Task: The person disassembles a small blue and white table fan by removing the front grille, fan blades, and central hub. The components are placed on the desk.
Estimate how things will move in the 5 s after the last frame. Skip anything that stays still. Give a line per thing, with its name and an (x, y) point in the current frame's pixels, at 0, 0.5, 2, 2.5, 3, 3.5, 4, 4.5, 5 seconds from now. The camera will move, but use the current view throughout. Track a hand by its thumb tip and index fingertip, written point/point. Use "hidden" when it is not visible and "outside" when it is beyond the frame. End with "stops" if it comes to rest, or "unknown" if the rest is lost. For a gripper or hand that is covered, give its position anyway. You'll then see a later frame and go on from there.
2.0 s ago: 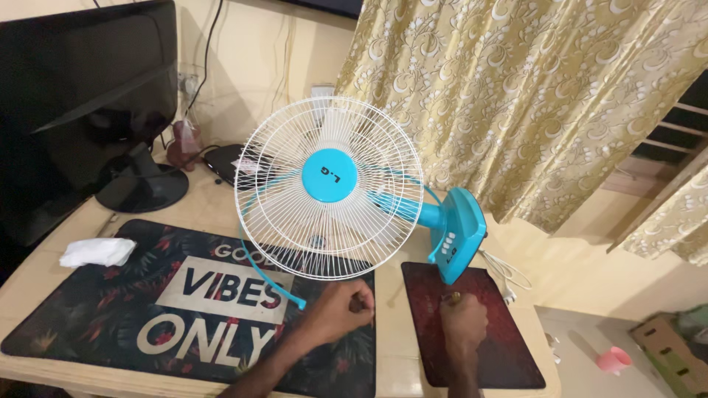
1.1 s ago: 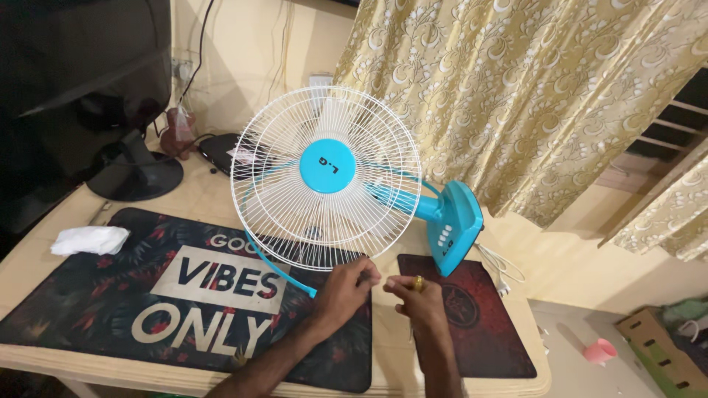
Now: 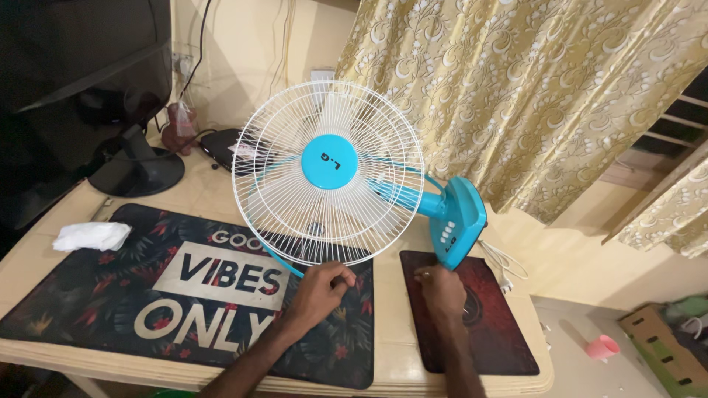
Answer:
yellow-handled screwdriver: (427, 276) (436, 284) (409, 271) (413, 276) (417, 283) (422, 289) stops
blue plastic grille ring: (337, 217) (337, 217) (337, 217) (337, 217) (337, 217) (338, 212) (335, 211) (318, 208) (330, 124)
left hand: (346, 283)/(349, 281) (345, 284)/(348, 283) (345, 285)/(348, 284) (335, 274)/(338, 273) (241, 237)/(240, 224) (259, 243)/(254, 232) (253, 243)/(250, 234) (226, 214)/(222, 211) (222, 189)/(217, 171)
right hand: (421, 274)/(418, 273) (425, 284)/(426, 277) (401, 275)/(411, 268) (415, 256)/(421, 258) (396, 245)/(393, 244) (310, 291)/(316, 282) (317, 283)/(319, 279) (297, 279)/(294, 273) (314, 264)/(313, 248)

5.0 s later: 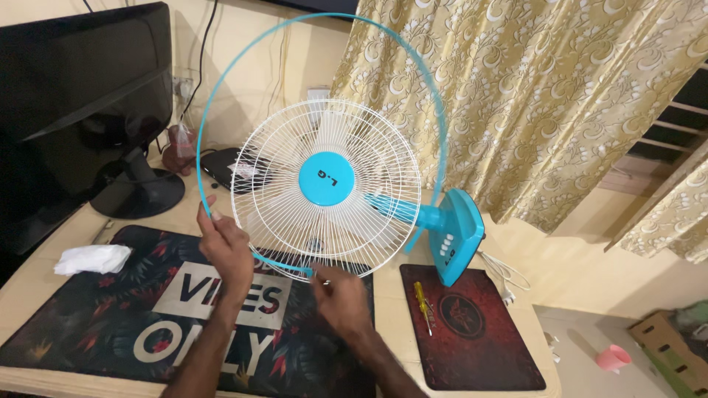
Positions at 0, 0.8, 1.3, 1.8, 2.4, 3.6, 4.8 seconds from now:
blue plastic grille ring: (321, 146) (318, 173) (324, 173) (330, 166) (319, 193) (318, 192) (238, 179)
left hand: (220, 212)/(215, 195) (214, 227)/(211, 210) (207, 233)/(207, 218) (232, 233)/(197, 214) (253, 234)/(244, 217) (339, 292)/(325, 270) (261, 275)/(263, 247)
right hand: (313, 282)/(312, 266) (445, 248)/(491, 242) (402, 254)/(408, 247) (418, 252)/(410, 261) (370, 276)/(371, 273) (354, 285)/(360, 274) (353, 294)/(349, 284)

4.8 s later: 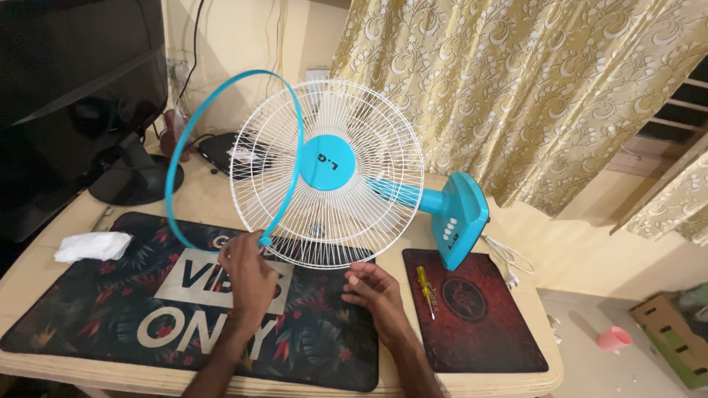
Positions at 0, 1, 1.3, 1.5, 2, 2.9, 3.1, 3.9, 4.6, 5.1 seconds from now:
blue plastic grille ring: (234, 163) (221, 174) (225, 177) (227, 174) (212, 194) (220, 142) (231, 142) (225, 182) (228, 198) (223, 206)
left hand: (261, 260)/(262, 232) (273, 233)/(272, 218) (295, 248)/(295, 216) (287, 251)/(296, 217) (257, 228)/(247, 231) (262, 207)/(269, 193) (249, 194)/(265, 176) (170, 207)/(180, 205) (219, 232)/(215, 258) (274, 243)/(268, 249)

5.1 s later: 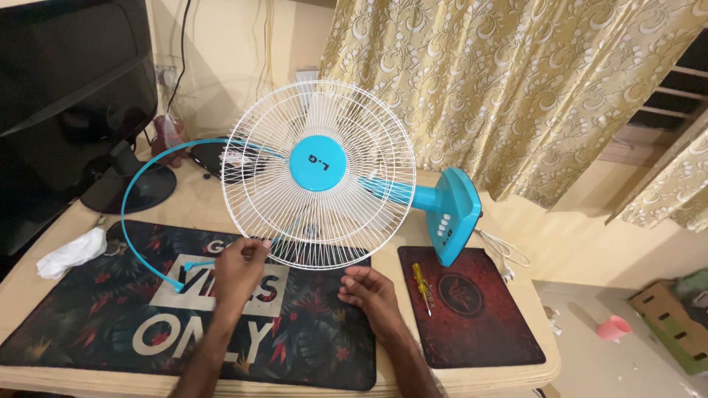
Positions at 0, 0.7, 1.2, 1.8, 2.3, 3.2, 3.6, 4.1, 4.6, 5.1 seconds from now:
white front grille with blue badge: (317, 165) (319, 167) (320, 166) (281, 157) (265, 167) (232, 147) (191, 144) (202, 153) (208, 170) (214, 194)
blue table fan body with rear grille: (393, 191) (393, 191) (393, 191) (393, 191) (393, 191) (393, 191) (393, 191) (397, 191) (399, 189) (407, 185)
left hand: (267, 244)/(262, 250) (252, 214)/(240, 203) (262, 220)/(226, 203) (231, 222)/(204, 203) (211, 224)/(216, 213) (216, 234)/(193, 208) (191, 211)/(177, 202) (195, 223)/(182, 209) (197, 237)/(179, 222) (203, 256)/(190, 241)
right hand: (349, 281)/(346, 272) (394, 223)/(413, 212) (376, 225)/(411, 203) (352, 229)/(403, 191) (284, 247)/(334, 184) (277, 260)/(271, 226) (337, 265)/(338, 260) (357, 249)/(359, 249) (376, 246)/(378, 242) (396, 234)/(391, 234)

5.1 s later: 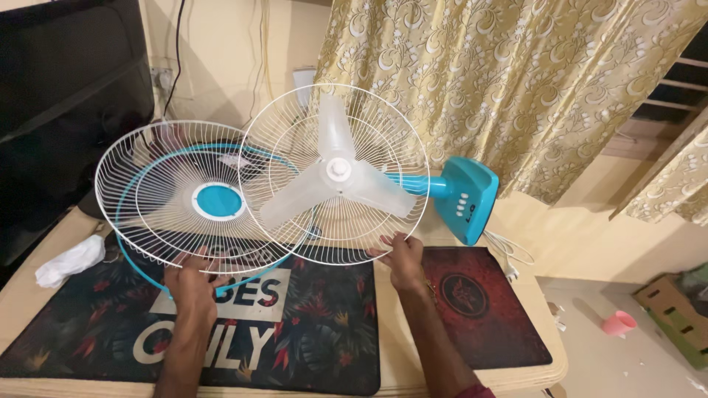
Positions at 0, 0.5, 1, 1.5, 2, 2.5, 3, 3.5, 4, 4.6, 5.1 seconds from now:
white front grille with blue badge: (214, 199) (218, 210) stops
translucent white three-blade propeller: (337, 170) (337, 170) (337, 170) (337, 170) (337, 170) (348, 181) (355, 182) (355, 182) (351, 179) (352, 178) (357, 173)
white central hub cap: (338, 168) (338, 168) (338, 168) (338, 168) (338, 168) (346, 180) (349, 181) (348, 179) (345, 175) (345, 174) (350, 172)
left hand: (205, 262)/(191, 247) (211, 259)/(211, 257) (216, 265)/(204, 307) (209, 271)/(180, 299) (303, 226)/(291, 224) (343, 191)/(330, 177) (350, 192)/(334, 180) (351, 179)/(336, 187) (341, 174)/(332, 188) (341, 167)/(330, 182) (348, 178)/(326, 184)
right hand: (398, 234)/(394, 234) (401, 238)/(396, 237) (397, 243)/(397, 238) (391, 247)/(393, 245) (397, 236)/(409, 239) (371, 203)/(378, 184) (390, 216)/(379, 199) (391, 214)/(378, 199) (382, 215)/(375, 204) (365, 214)/(363, 215) (363, 216)/(359, 212)

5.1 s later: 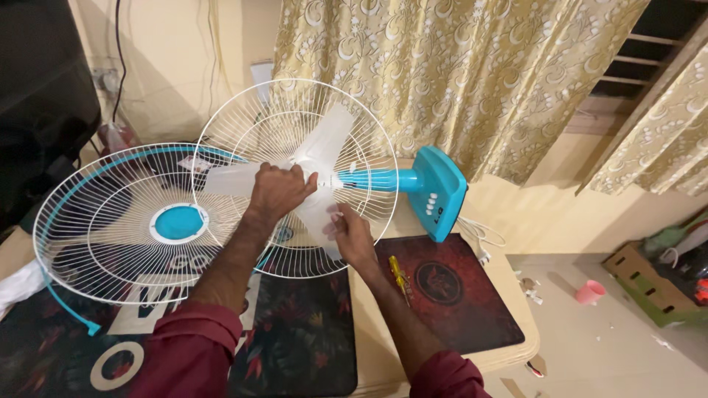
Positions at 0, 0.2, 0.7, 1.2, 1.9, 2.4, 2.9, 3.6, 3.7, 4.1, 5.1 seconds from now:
left hand: (315, 176)/(292, 184) (314, 176)/(291, 184) (313, 181)/(296, 181) (317, 189)/(299, 173) (315, 181)/(296, 183) (313, 178)/(297, 184) (309, 178)/(310, 172) (316, 193)/(300, 171) (316, 192)/(298, 174) (318, 180)/(295, 177) (317, 181)/(293, 181)
right hand: (334, 216)/(330, 211) (336, 214)/(330, 210) (358, 193)/(351, 189) (359, 199)/(343, 187) (350, 203)/(342, 201) (341, 216)/(334, 211) (315, 232)/(312, 229) (318, 230)/(318, 223) (320, 231)/(318, 224) (325, 226)/(325, 222) (325, 229)/(324, 225)

